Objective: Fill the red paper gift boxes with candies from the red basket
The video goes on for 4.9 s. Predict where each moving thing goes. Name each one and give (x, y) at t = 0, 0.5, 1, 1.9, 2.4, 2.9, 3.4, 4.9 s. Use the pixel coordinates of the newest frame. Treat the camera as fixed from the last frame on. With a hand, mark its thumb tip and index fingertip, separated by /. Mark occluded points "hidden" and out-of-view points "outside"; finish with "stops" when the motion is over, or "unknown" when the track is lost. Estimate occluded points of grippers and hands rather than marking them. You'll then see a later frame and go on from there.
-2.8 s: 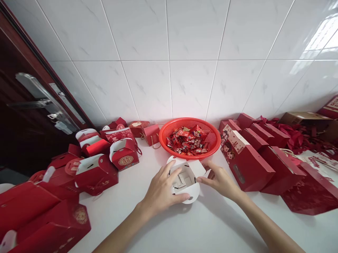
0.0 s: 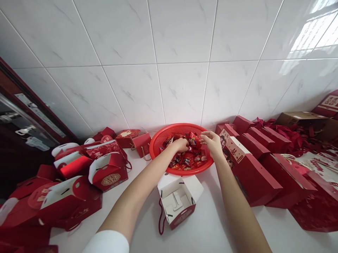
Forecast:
left hand: (189, 151)/(188, 149) (189, 150)/(191, 152) (189, 138)/(191, 136) (194, 137)/(197, 137) (190, 147)/(189, 144) (192, 143)/(190, 140) (188, 127)/(192, 126) (196, 147)/(200, 142)
right hand: (200, 135)/(201, 135) (193, 148)/(190, 146) (192, 152)/(196, 155) (199, 130)/(197, 131) (203, 131)/(202, 131) (202, 131)/(202, 132) (201, 131)/(201, 131) (203, 132)/(205, 131)

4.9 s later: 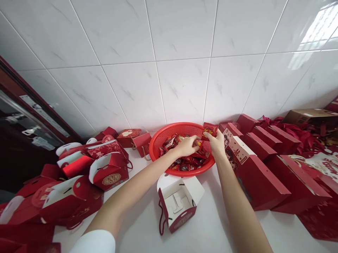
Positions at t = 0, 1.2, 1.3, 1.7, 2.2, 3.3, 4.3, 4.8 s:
small red gift box with cord handles: (178, 206) (178, 206) (178, 206) (178, 206) (178, 206) (178, 206) (177, 212) (178, 214)
handful of red candy packets with gold lettering: (209, 131) (205, 133) (205, 134) (205, 135) (204, 135) (195, 156) (172, 182) (181, 177)
left hand: (197, 147)/(202, 142) (194, 134)/(192, 129) (196, 138)/(196, 132) (185, 128)/(188, 123) (177, 131)/(176, 130) (169, 188)/(169, 186) (152, 213)/(169, 189) (153, 219)/(169, 185)
right hand: (205, 132)/(206, 130) (202, 130)/(203, 129) (199, 132)/(202, 130) (198, 134)/(202, 130) (197, 135)/(201, 132) (184, 172)/(183, 160) (174, 195)/(168, 191) (175, 176)/(178, 171)

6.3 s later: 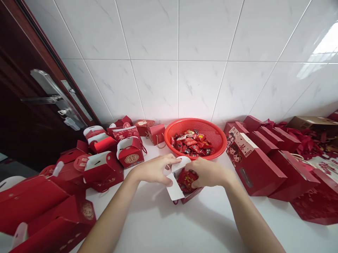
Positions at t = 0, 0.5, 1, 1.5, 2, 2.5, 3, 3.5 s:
small red gift box with cord handles: (187, 185) (179, 184) (177, 185) (177, 185) (181, 185) (192, 192) (193, 192) (206, 191)
handful of red candy packets with gold lettering: (187, 180) (178, 180) (178, 180) hidden hidden hidden hidden hidden
left hand: (171, 185)/(183, 164) (163, 186)/(171, 165) (166, 188)/(168, 170) (170, 182)/(171, 171) (186, 176)/(178, 177) (190, 194)/(195, 178) (192, 192)/(194, 175) (207, 169)/(207, 153)
right hand: (195, 185)/(190, 181) (196, 180)/(189, 166) (192, 185)/(194, 186) (190, 188)/(188, 186) (186, 177)/(186, 171) (209, 181)/(197, 171) (216, 174)/(217, 176) (210, 171)/(210, 170)

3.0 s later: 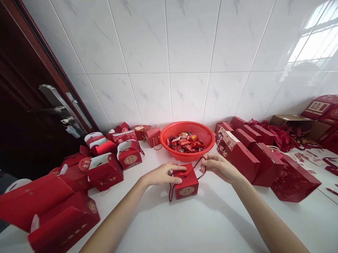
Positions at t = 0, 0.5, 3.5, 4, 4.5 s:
small red gift box with cord handles: (185, 182) (192, 175) (279, 143) stops
red gift box with gold emblem: (66, 222) (66, 222) (66, 222) (66, 222) (119, 201)
left hand: (184, 181)/(187, 169) (191, 155)/(193, 146) (162, 177)/(164, 177) unknown
right hand: (202, 162)/(204, 166) (195, 158)/(197, 160) (279, 111)/(283, 110) (185, 175)/(183, 178) (187, 174)/(187, 177)

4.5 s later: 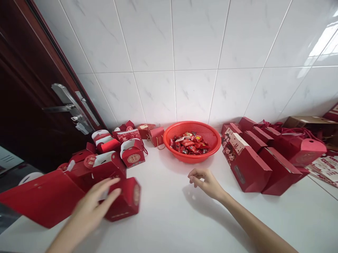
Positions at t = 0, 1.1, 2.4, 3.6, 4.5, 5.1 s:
red gift box with gold emblem: (121, 199) (182, 184) (188, 189) (192, 181) stops
left hand: (115, 187)/(118, 181) (181, 180)/(178, 166) (178, 193)/(179, 161) (187, 160)/(196, 146) (188, 145)/(192, 144) (196, 132)/(200, 129)
right hand: (190, 177)/(190, 180) (196, 184)/(199, 186) (199, 183)/(201, 170) (198, 131)/(199, 132) (200, 131)/(201, 133) (196, 133)/(198, 130)

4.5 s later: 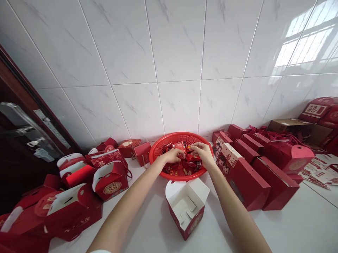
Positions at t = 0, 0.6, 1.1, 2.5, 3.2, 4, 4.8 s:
handful of red wrapped candies: hidden (187, 145) (197, 145) (197, 146) (200, 147) (199, 147) (192, 150)
left hand: (179, 162)/(184, 160) (186, 146)/(190, 142) (180, 170)/(183, 165) (174, 182)/(173, 173) (179, 168)/(178, 167) (184, 156)/(181, 156) (178, 160)/(179, 159)
right hand: (191, 146)/(191, 148) (186, 149)/(188, 144) (192, 147)/(194, 143) (194, 142)/(195, 143) (198, 141)/(198, 142) (198, 140)/(199, 141) (190, 143)/(190, 145)

